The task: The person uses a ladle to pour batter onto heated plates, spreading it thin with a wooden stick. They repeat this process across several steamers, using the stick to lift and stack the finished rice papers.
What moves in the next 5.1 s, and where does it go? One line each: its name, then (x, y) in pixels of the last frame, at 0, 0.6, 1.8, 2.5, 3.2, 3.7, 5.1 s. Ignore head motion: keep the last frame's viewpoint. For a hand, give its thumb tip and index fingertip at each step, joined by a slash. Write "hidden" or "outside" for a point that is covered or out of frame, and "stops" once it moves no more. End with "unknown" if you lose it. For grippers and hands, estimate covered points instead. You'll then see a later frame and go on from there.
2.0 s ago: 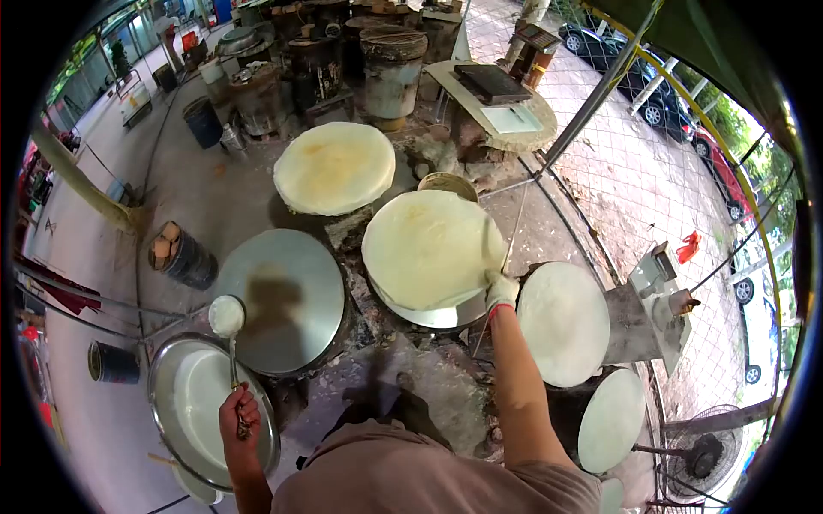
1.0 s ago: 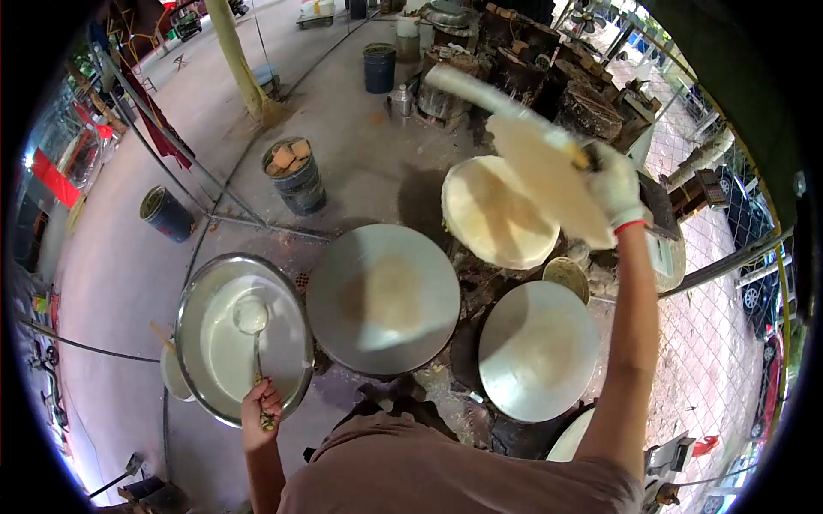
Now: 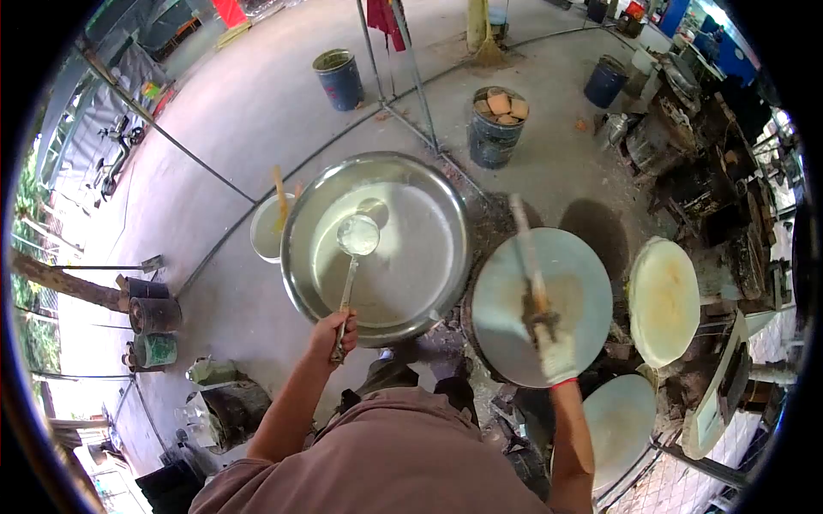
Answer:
metal ladle: (351, 279) (352, 267) (513, 448) (633, 498) (648, 435) (664, 417) (645, 393)
long wooden spreading stick: (534, 283) (394, 279) (516, 455) outside (598, 479) (613, 485) (635, 463)
left hand: (344, 308)/(353, 315) (336, 292)/(331, 295) (485, 453)/(469, 453) (595, 507)/(598, 504) (628, 428)/(634, 424) (639, 404)/(653, 398) (598, 420)/(597, 412)
right hand: (537, 329)/(538, 334) (403, 302)/(408, 309) (500, 481)/(517, 466) outside (588, 484)/(589, 481) (603, 491)/(601, 485) (623, 475)/(624, 469)

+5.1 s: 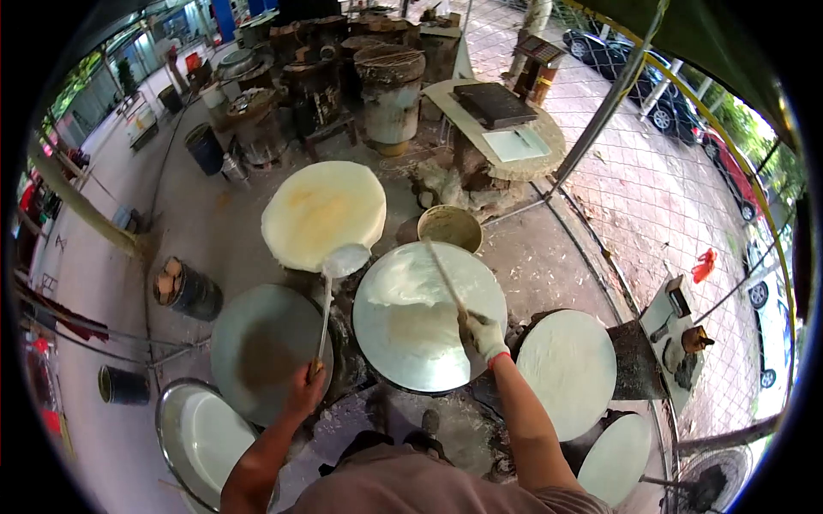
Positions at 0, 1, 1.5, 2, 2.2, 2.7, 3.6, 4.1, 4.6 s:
metal ladle: (327, 306) (379, 395) (388, 408) (298, 399) (227, 402) (202, 439) (364, 490) (367, 473) (345, 455)
long wooden spreading stick: (457, 298) (436, 344) (479, 348) (396, 415) (376, 402) (386, 409) (485, 391) (502, 356) (468, 382)
left hand: (323, 375)/(320, 370) (375, 459)/(369, 453) (377, 465)/(372, 456) (297, 465)/(291, 461) (246, 471)/(246, 467) (222, 492)/(223, 482) outside outside/(370, 509) (343, 498)/(345, 491)
right hand: (465, 317)/(460, 314) (457, 347)/(452, 350) (485, 352)/(479, 347) (402, 436)/(398, 429) (372, 412)/(374, 405) (376, 418)/(384, 410) (483, 418)/(486, 411) (500, 381)/(503, 372) (471, 400)/(474, 389)

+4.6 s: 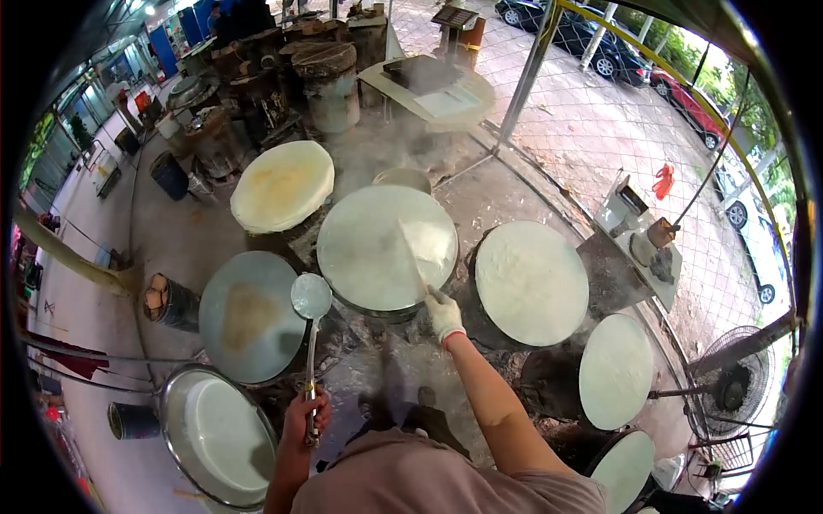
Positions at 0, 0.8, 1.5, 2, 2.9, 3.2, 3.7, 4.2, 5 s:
metal ladle: (312, 350) (352, 349) (370, 292) (361, 300) (441, 287) (432, 286) (417, 291) (280, 345) (214, 291)
long wooden spreading stick: (423, 280) (428, 271) (401, 313) (412, 306) (462, 310) (468, 314) (474, 309) (411, 338) (266, 312)
left hand: (317, 400)/(318, 393) (355, 385)/(356, 386) (391, 315)/(389, 321) (368, 327)/(365, 336) (454, 315)/(450, 322) (445, 314)/(441, 321) (413, 347)/(416, 344) (305, 397)/(304, 400) (219, 331)/(215, 324)
right hand: (430, 295)/(432, 289) (430, 279)/(428, 276) (408, 324)/(403, 322) (420, 317)/(419, 308) (468, 330)/(466, 322) (471, 331)/(468, 327) (478, 327)/(479, 319) (421, 355)/(416, 341) (269, 326)/(273, 321)

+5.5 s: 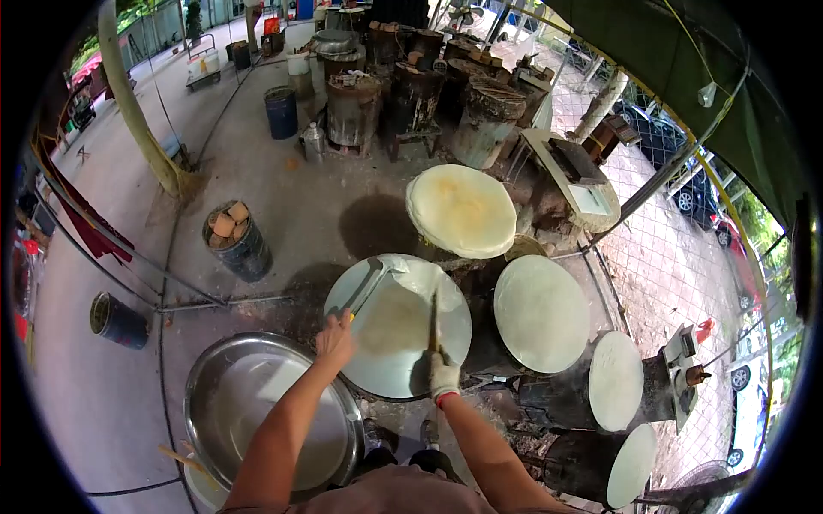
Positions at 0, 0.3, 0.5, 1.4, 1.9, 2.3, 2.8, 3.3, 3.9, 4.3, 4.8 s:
metal ladle: (368, 290) (353, 300) (343, 302) (320, 337) (303, 378) (322, 397) (379, 407) (387, 416) (302, 459) (244, 504) (268, 513)
long wooden spreading stick: (435, 334) (421, 325) (422, 326) (403, 329) (428, 315) (432, 318) (444, 309) (436, 355) (392, 432) (363, 421) (420, 415)
left hand: (348, 339)/(345, 315) (326, 343)/(331, 315) (312, 351)/(320, 323) (316, 396)/(310, 378) (340, 420)/(335, 416) (361, 434)/(357, 431) (408, 463)/(397, 457) (412, 475)/(402, 466) (334, 513)/(329, 505) outside outside
right hand: (434, 349)/(435, 343) (426, 342)/(425, 338) (427, 336)/(425, 332) (415, 339)/(414, 337) (428, 321)/(423, 319) (443, 320)/(439, 321) (450, 310)/(447, 313) (453, 349)/(448, 350) (401, 443)/(396, 444) (360, 438)/(362, 431) (415, 429)/(413, 431)

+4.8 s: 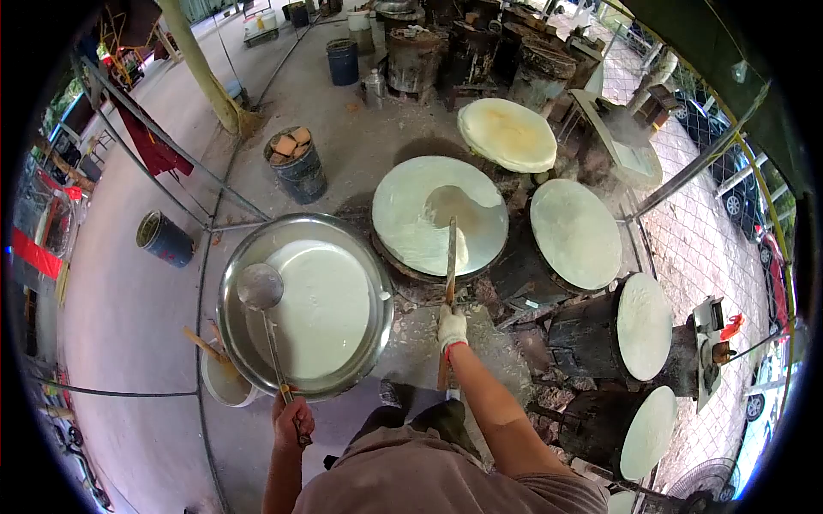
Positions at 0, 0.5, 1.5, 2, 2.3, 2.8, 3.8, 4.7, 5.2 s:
metal ladle: (273, 344) (369, 333) (438, 298) (399, 305) (393, 299) (383, 295) (433, 304) (406, 246) (438, 335)
long wooden spreading stick: (450, 293) (471, 290) (518, 226) (492, 239) (490, 273) (479, 232) (496, 238) (488, 265) (515, 366)
left hand: (297, 400)/(295, 388) (382, 382)/(391, 373) (455, 352)/(454, 344) (411, 352)/(411, 344) (397, 348)/(399, 342) (392, 341)/(391, 335) (448, 338)/(451, 338) (413, 290)/(408, 302) (429, 368)/(423, 373)
right hand: (443, 307)/(441, 312) (488, 309)/(484, 312) (524, 245)/(526, 246) (503, 254)/(502, 248) (497, 296)/(496, 289) (485, 248)/(484, 241) (512, 245)/(503, 243) (484, 269)/(478, 270) (514, 383)/(514, 378)

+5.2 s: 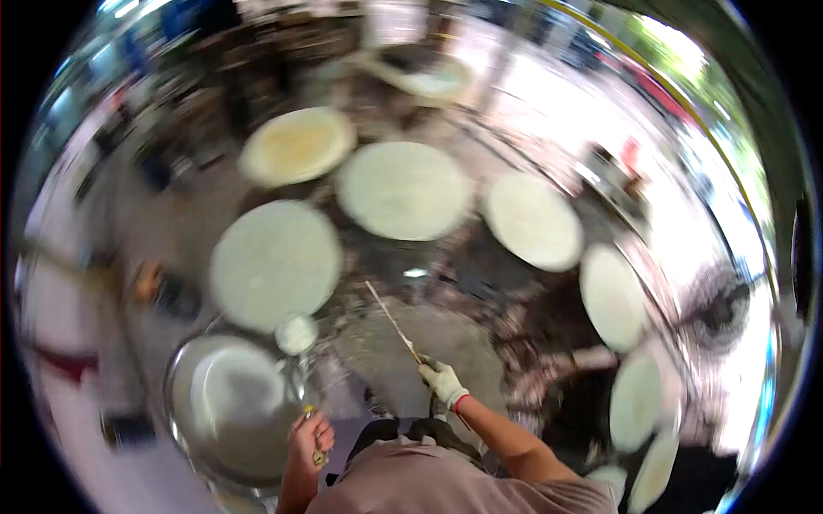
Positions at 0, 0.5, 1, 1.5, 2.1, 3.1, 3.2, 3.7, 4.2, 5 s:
metal ladle: (305, 383) (529, 387) (600, 421) (598, 409) (598, 404) (603, 455) (604, 454) (604, 454) (597, 439) (616, 435)
long wooden spreading stick: (411, 350) (610, 453) (630, 451) (633, 452) (656, 449) outside outside outside outside (716, 485)
round rice paper sheet: (635, 401) (635, 401) (635, 401) (633, 404) (653, 404) (654, 480) stops
round rice paper sheet: (653, 470) (653, 470) (653, 470) (653, 470) (653, 470) (653, 470) (653, 470) (653, 470) (589, 513) (684, 500)
left hand: (318, 414)/(316, 421) (511, 411)/(510, 416) (588, 440)/(589, 443) (588, 426)/(588, 429) (587, 421)/(586, 423) (594, 458)/(592, 461) (594, 458)/(592, 460) (594, 458)/(593, 459) (586, 445)/(586, 446) (605, 448)/(604, 450)
right hand: (421, 366)/(420, 359) (599, 453)/(597, 452) (643, 439)/(642, 442) (650, 440)/(643, 444) (671, 435)/(671, 436) outside outside outside outside (703, 499)/(704, 498)

